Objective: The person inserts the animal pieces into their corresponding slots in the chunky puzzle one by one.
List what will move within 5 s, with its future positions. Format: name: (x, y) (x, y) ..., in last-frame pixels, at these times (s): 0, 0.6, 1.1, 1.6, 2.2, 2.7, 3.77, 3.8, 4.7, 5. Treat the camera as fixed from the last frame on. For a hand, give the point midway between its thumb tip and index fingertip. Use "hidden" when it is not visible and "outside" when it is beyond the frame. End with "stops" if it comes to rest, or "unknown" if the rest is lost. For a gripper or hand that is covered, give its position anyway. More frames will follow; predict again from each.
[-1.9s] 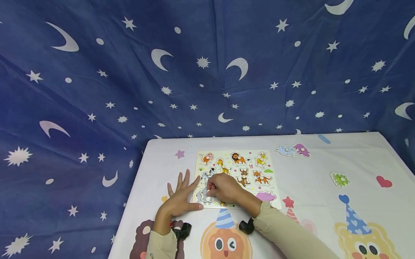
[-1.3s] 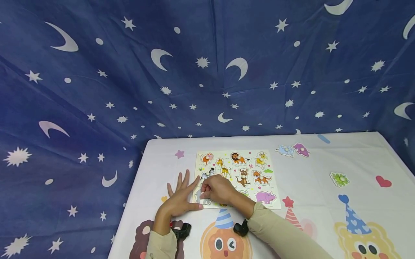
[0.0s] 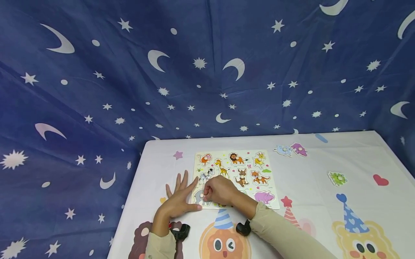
light blue rhino puzzle piece: (283, 150) (283, 150) (283, 150) (283, 150) (283, 150) (282, 152) (284, 158) (284, 158) (282, 163) (274, 168)
right hand: (204, 198) (226, 180) (252, 161) (275, 152) (283, 150) (284, 152) (283, 159) (283, 159) (282, 163) (276, 168)

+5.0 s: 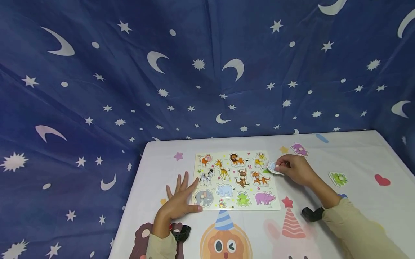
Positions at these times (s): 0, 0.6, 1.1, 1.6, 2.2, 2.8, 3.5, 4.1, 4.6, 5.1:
light blue rhino puzzle piece: (275, 168) (261, 174) (243, 180) (229, 186) (224, 189) stops
right hand: (276, 168) (261, 174) (243, 181) (229, 186) (222, 189) (223, 190) (223, 191) (223, 191) (226, 189) (246, 176)

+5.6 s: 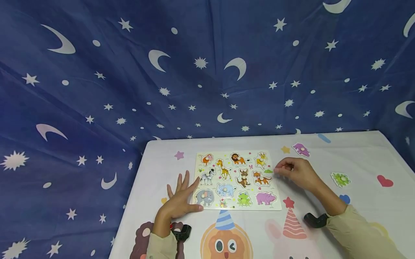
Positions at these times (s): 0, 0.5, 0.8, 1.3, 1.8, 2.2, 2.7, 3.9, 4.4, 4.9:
green frog puzzle piece: (340, 179) (340, 179) (340, 179) (340, 179) (336, 182) (336, 182) (333, 183) (290, 182) (274, 188) (259, 192)
right hand: (275, 171) (314, 170) (336, 173) (341, 179) (337, 180) (337, 181) (334, 181) (289, 181) (273, 188) (258, 192)

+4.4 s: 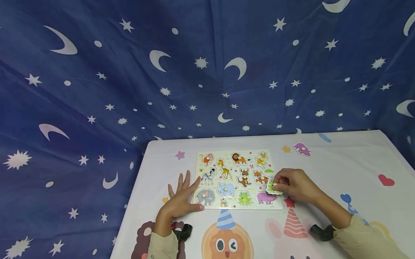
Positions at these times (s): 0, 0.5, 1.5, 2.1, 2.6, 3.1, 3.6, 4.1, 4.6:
green frog puzzle piece: (275, 187) (260, 191) (245, 197) stops
right hand: (273, 188) (259, 191) (244, 197) (244, 199) (244, 199) (244, 199) (244, 199) (244, 198) (248, 192)

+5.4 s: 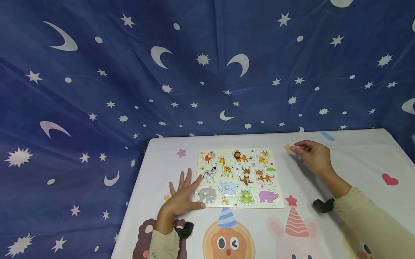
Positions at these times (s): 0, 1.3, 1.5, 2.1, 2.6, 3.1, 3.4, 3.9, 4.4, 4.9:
purple hippo puzzle piece: hidden (299, 160) (299, 161) (294, 169) (287, 177) (279, 188) (276, 191) (269, 195) stops
right hand: (293, 147) (298, 160) (298, 161) (295, 170) (287, 179) (280, 189) (276, 192) (269, 196) stops

